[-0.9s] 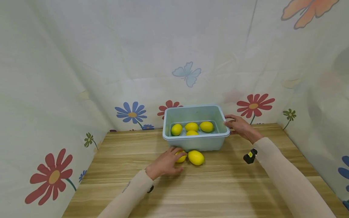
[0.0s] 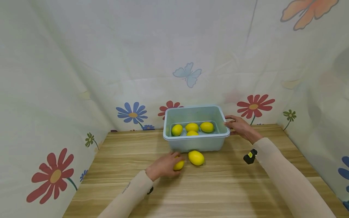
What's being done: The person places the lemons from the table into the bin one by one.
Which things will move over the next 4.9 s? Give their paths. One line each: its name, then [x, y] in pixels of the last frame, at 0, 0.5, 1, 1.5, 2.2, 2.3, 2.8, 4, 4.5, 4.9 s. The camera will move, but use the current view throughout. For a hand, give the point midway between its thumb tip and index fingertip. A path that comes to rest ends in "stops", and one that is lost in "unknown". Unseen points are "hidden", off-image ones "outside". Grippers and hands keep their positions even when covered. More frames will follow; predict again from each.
yellow lemon: [178, 165] [179, 167] [181, 161] [181, 145] [184, 124] [184, 122] [185, 117] [184, 133] stops
left hand: [180, 164] [180, 166] [181, 161] [182, 146] [185, 125] [186, 123] [185, 119] [183, 122] [184, 121] [186, 119]

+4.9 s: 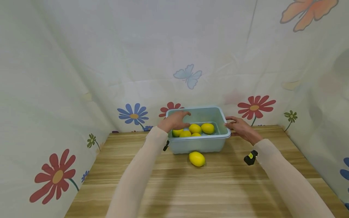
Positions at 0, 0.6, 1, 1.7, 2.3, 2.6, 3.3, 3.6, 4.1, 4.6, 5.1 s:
yellow lemon: [197, 159] [197, 159] [197, 159] [198, 160] [199, 161] [199, 161] [200, 167] [199, 168] [199, 168] [199, 162] [196, 153]
left hand: [187, 120] [190, 126] [194, 131] [199, 156] [199, 160] [199, 161] [199, 167] [198, 167] [199, 168] [199, 164] [196, 154]

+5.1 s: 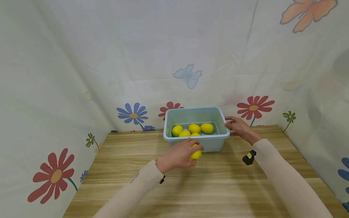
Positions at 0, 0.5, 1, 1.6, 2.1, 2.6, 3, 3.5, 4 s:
yellow lemon: [195, 153] [193, 139] [192, 129] [192, 123] [189, 119] [185, 118] [182, 117] [181, 118] [178, 130]
left hand: [195, 154] [193, 141] [193, 132] [192, 125] [189, 122] [185, 120] [182, 119] stops

